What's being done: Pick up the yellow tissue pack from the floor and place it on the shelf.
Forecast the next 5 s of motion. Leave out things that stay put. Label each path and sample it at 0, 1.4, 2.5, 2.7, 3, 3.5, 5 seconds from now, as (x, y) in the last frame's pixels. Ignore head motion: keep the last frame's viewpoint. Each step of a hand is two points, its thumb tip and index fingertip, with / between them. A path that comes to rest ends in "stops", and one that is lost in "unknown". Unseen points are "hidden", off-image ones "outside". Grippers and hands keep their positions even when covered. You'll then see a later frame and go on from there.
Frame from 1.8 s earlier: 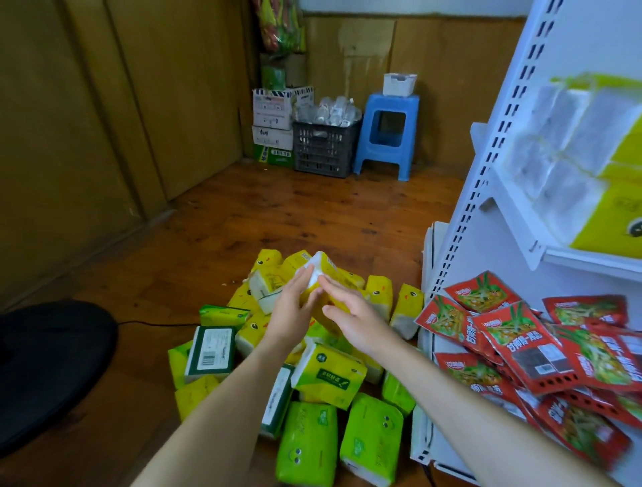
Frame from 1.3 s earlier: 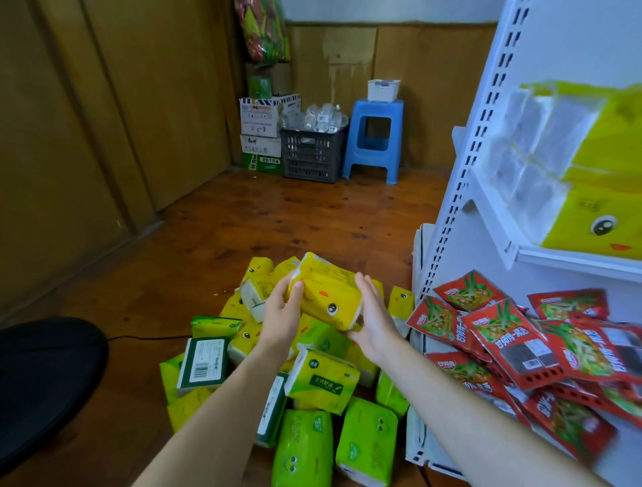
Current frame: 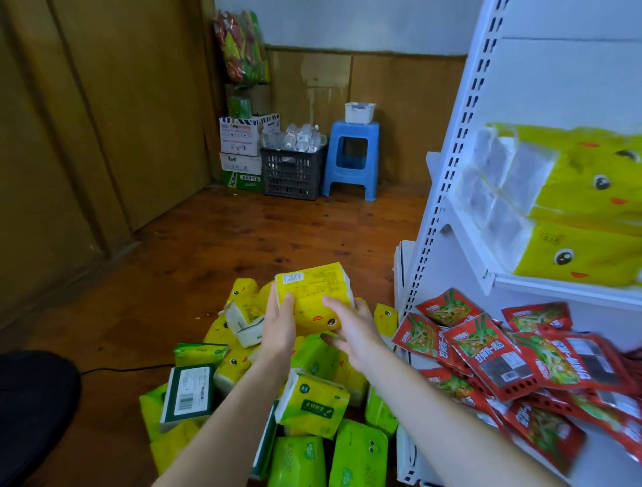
yellow tissue pack with face: (314, 297) (329, 198) outside outside outside outside outside
left hand: (289, 292)/(279, 275) (314, 158)/(288, 165) outside outside outside (420, 160)/(406, 153) (277, 356)/(257, 345)
right hand: (318, 296)/(333, 294) (359, 182)/(368, 170) outside outside outside (499, 190)/(506, 116) (343, 383)/(350, 357)

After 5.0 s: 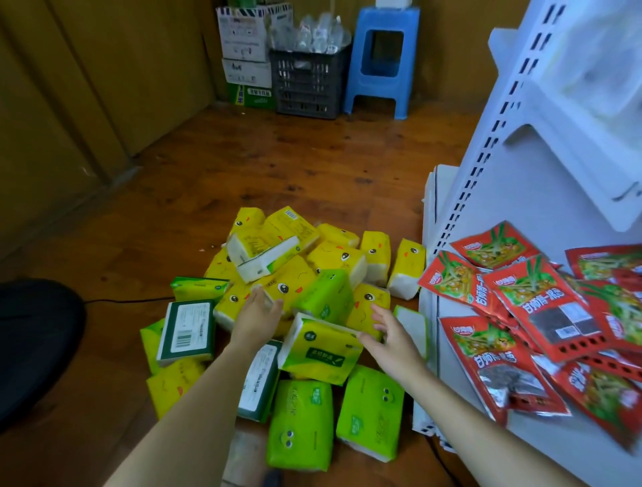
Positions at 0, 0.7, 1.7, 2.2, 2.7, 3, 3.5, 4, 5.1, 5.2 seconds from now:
yellow tissue pack with face: (289, 283) (289, 245) (314, 138) hidden hidden hidden outside outside hidden hidden
left hand: (280, 297)/(259, 283) (262, 250)/(237, 218) (255, 121)/(265, 89) unknown
right hand: (356, 331)/(366, 301) (333, 272)/(351, 244) (331, 115)/(386, 58) unknown

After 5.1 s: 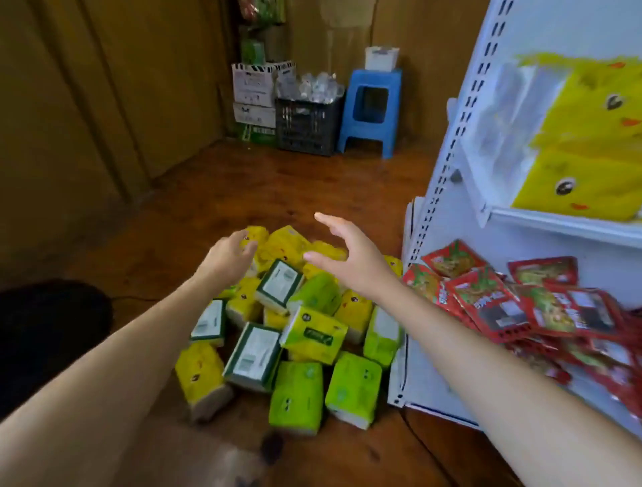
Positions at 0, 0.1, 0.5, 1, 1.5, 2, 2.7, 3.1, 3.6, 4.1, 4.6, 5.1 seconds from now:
yellow tissue pack with face: (203, 380) (203, 380) (203, 380) (203, 380) (203, 380) (203, 380) (200, 379) (198, 377) (166, 341) (232, 308) (249, 279) (234, 272)
dark green and white tissue pack: (208, 321) (208, 321) (208, 321) (208, 321) (208, 321) (208, 321) (208, 321) (208, 321) (198, 315) (185, 320) stops
left hand: (254, 241)/(244, 229) (247, 270)/(239, 257) (260, 307)/(256, 290) (183, 327)/(179, 308) (187, 359)/(186, 348) (206, 357)/(191, 344) (203, 362)/(190, 351) (208, 361)/(188, 356) (183, 312)/(181, 304) (250, 276)/(250, 277) (237, 273)/(219, 247) (213, 254)/(195, 240)
right hand: (305, 253)/(313, 213) (308, 287)/(318, 253) (335, 337)/(338, 305) (319, 339)/(320, 306) (233, 376)/(227, 340) (227, 388)/(220, 350) (227, 386)/(220, 347) (229, 385)/(224, 344) (217, 351)/(227, 311) (248, 291)/(250, 279) (279, 276)/(277, 274) (256, 255)/(270, 253)

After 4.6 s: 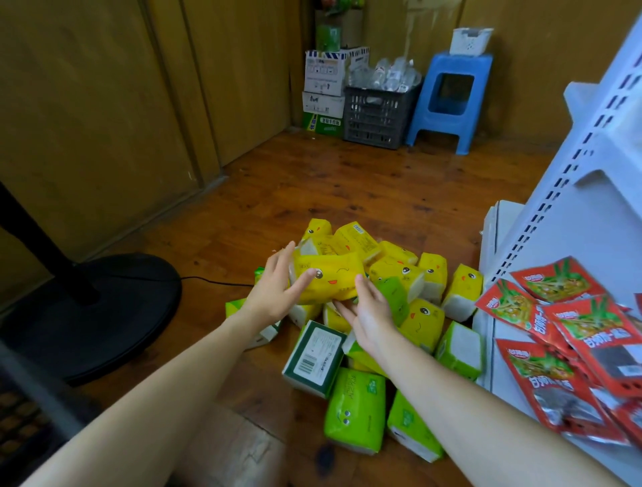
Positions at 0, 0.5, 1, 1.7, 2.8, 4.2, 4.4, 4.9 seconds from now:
yellow tissue pack with face: (327, 277) (313, 268) (365, 183) hidden hidden hidden hidden hidden
yellow-green tissue pack with dark green label: (363, 354) (363, 354) (363, 354) (363, 354) (363, 354) (363, 354) (363, 354) (390, 340)
left hand: (314, 268)/(295, 238) (292, 245)/(272, 228) (327, 168)/(323, 153) unknown
right hand: (356, 276)/(351, 273) (336, 251)/(348, 249) (403, 175)/(412, 159) unknown

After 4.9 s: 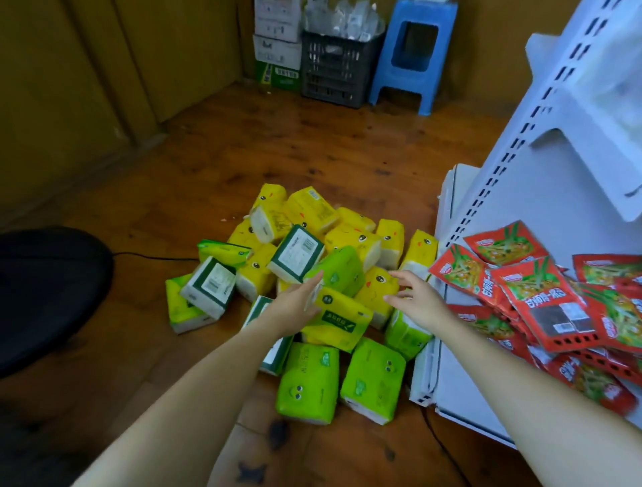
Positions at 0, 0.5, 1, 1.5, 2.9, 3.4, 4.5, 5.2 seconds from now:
yellow tissue pack with face: hidden (329, 329) (329, 329) (329, 329) (327, 321) (328, 322) (333, 238) outside
yellow-green tissue pack with dark green label: (336, 319) (340, 293) (209, 323) (214, 334) stops
bright green tissue pack: (336, 271) (336, 271) (336, 271) (336, 271) (204, 275) (227, 259) (225, 252) (225, 252)
left hand: (321, 307)/(319, 266) (315, 278)/(314, 245) (186, 311)/(178, 283) (299, 287)/(291, 259) (186, 290)/(181, 291) (255, 273)/(245, 254) (313, 225)/(282, 210) outside
right hand: (381, 296)/(387, 273) (390, 296)/(393, 274) (338, 311)/(344, 286) (340, 312)/(352, 286) (337, 322)/(347, 301) (341, 324)/(345, 302) (363, 246)/(367, 220) outside

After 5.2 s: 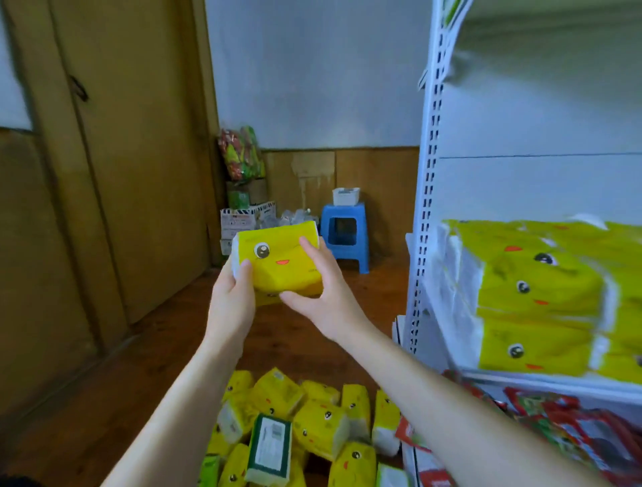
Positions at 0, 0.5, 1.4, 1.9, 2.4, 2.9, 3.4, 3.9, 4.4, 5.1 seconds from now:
yellow tissue pack with face: (278, 261) outside outside outside hidden hidden hidden hidden hidden hidden
yellow tissue pack with face: (321, 428) (321, 428) (321, 428) (321, 428) (321, 428) (320, 421) (325, 416) (322, 456) outside (253, 411)
left hand: (242, 257)/(249, 243) (535, 63)/(548, 63) outside (522, 205)/(493, 189) (268, 420)/(261, 402) (261, 481)/(257, 465) (258, 482)/(255, 467) (270, 458)/(261, 437) (264, 457)/(262, 443) (227, 420)/(217, 420)
right hand: (278, 289)/(298, 233) (587, 121)/(613, 63) outside (560, 246)/(549, 197) (329, 434)/(331, 403) (310, 441)/(322, 419) (325, 427)/(339, 414) (342, 437)/(331, 428) (295, 453)/(280, 445) (259, 410)/(287, 380)

